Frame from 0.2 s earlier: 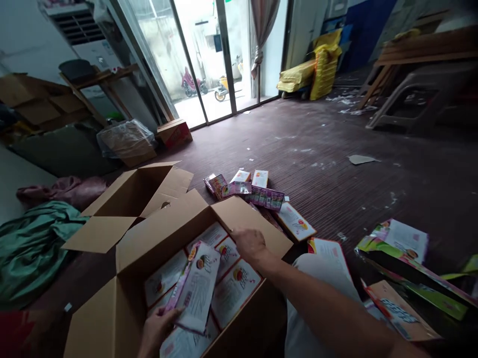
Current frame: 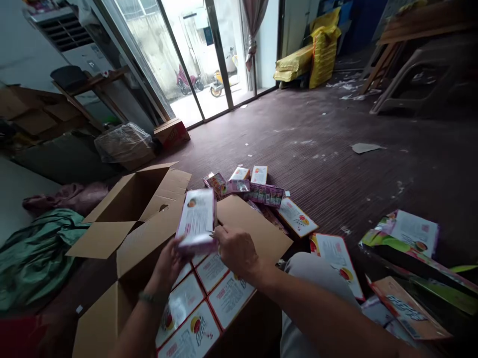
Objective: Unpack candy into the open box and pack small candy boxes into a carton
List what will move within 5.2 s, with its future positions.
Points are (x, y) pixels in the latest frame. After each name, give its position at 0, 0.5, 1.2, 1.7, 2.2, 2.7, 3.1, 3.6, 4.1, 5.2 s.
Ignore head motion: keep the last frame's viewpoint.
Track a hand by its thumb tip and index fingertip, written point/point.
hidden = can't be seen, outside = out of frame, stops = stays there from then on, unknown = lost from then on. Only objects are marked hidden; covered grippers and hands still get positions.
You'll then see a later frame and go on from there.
small utility knife: (212, 234) (233, 210) (215, 217) (218, 214) (183, 303) (206, 293) (225, 285) (249, 216) (234, 226) (220, 233)
purple and white candy box: (197, 221) (199, 208) (201, 194) (201, 194) hidden hidden hidden hidden hidden hidden
orange and white candy box: (212, 268) (212, 268) (214, 247) (217, 251) outside outside outside (185, 251) (207, 186) hidden
orange and white candy box: (207, 241) (207, 241) (207, 241) (207, 241) (207, 241) (207, 241) (207, 241) (207, 241) (207, 241) (218, 257)
right hand: (221, 237)/(218, 238) (235, 209)/(235, 216) (221, 220)/(218, 222) (220, 213)/(221, 217) (195, 308)/(194, 308) outside (234, 290)/(235, 294) (257, 218)/(254, 218) (241, 228)/(240, 232) (230, 236)/(226, 239)

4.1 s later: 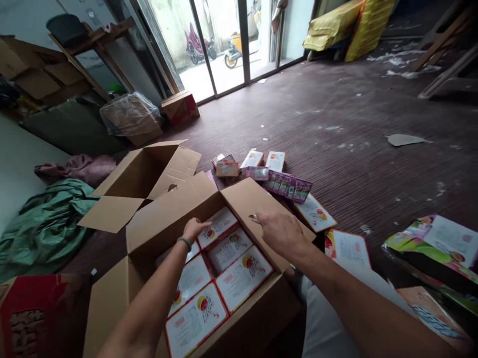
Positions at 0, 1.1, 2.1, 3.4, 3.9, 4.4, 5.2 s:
small utility knife: (254, 218) (236, 222) hidden (240, 245) (233, 249) (225, 255) (217, 260)
orange and white candy box: (217, 227) (227, 243) (223, 282) (230, 168) (251, 160) stops
orange and white candy box: (170, 256) (170, 256) (170, 256) (170, 256) (184, 253) (193, 252) (212, 238)
left hand: (215, 220)/(204, 221) (210, 261)/(212, 244) outside/(172, 342) (208, 182)/(211, 186) unknown
right hand: (263, 220)/(260, 225) (246, 227)/(241, 229) outside/(175, 356) (251, 248)/(249, 251) (242, 252)/(240, 257) (234, 256)/(231, 257) (224, 257)/(222, 260)

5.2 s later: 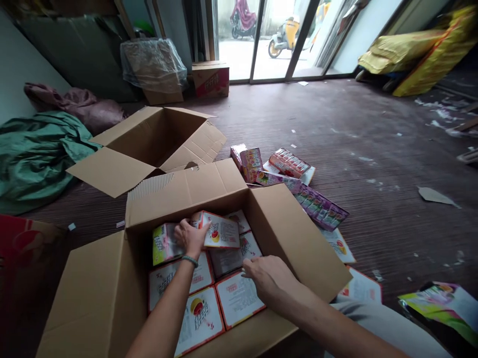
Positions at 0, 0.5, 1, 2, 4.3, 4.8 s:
small utility knife: (245, 274) (255, 251) (237, 291) (226, 314) (269, 346) (250, 331)
orange and white candy box: (215, 231) (228, 241) (214, 307) (194, 319) hidden (272, 165)
left hand: (210, 222)/(189, 221) (231, 238)/(212, 222) outside/(165, 354) outside unknown
right hand: (257, 275)/(250, 276) (268, 260)/(262, 259) (243, 306)/(249, 305) (241, 321)/(238, 322) (288, 350)/(277, 353) (270, 333)/(264, 338)

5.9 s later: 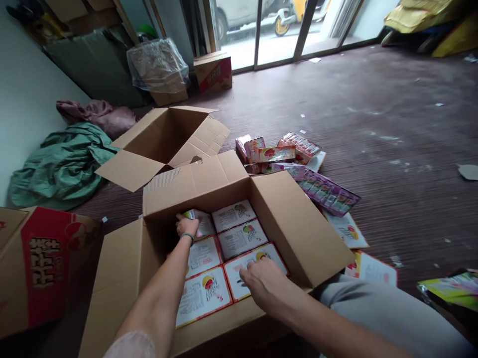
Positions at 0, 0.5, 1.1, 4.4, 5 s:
small utility knife: (241, 281) (233, 244) hidden hidden hidden
green and white candy box: (197, 223) (212, 309) (220, 349) (371, 174) (371, 174)
orange and white candy box: (200, 257) (200, 257) (200, 257) (241, 238) (234, 266)
left hand: (199, 218)/(180, 215) (182, 345)/(160, 291) outside (231, 224)/(229, 228) unknown
right hand: (254, 280)/(250, 285) (241, 253)/(242, 254) outside (272, 276)/(267, 282) unknown

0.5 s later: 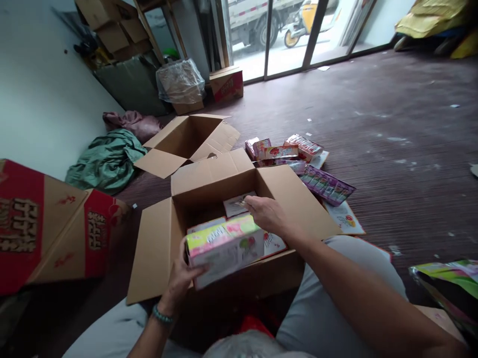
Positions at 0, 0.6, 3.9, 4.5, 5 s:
small utility knife: (241, 203) hidden hidden hidden (255, 203)
green and white candy box: (226, 249) (231, 264) (375, 171) stops
orange and white candy box: (211, 233) (211, 233) (248, 218) (240, 229) (229, 245)
left hand: (207, 259)/(191, 234) (215, 295)/(198, 270) (240, 207)/(239, 212) unknown
right hand: (246, 207)/(248, 211) (218, 276)/(219, 276) (269, 231)/(265, 235) unknown

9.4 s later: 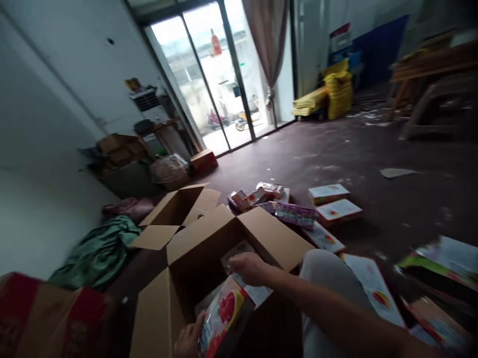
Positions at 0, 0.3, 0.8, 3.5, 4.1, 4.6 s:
orange and white candy box: (224, 316) (224, 321) (238, 303) (307, 195) stops
orange and white candy box: (258, 293) hidden hidden (242, 280) (226, 321) (224, 330)
left hand: (208, 350)/(206, 315) outside/(188, 337) outside/(178, 348) (233, 282)/(225, 279) outside/(199, 334) outside/(199, 337)
right hand: (237, 269)/(236, 271) (230, 304)/(228, 300) outside/(190, 357) (240, 239)/(242, 245) (222, 328)/(221, 332) (228, 313)/(230, 314)

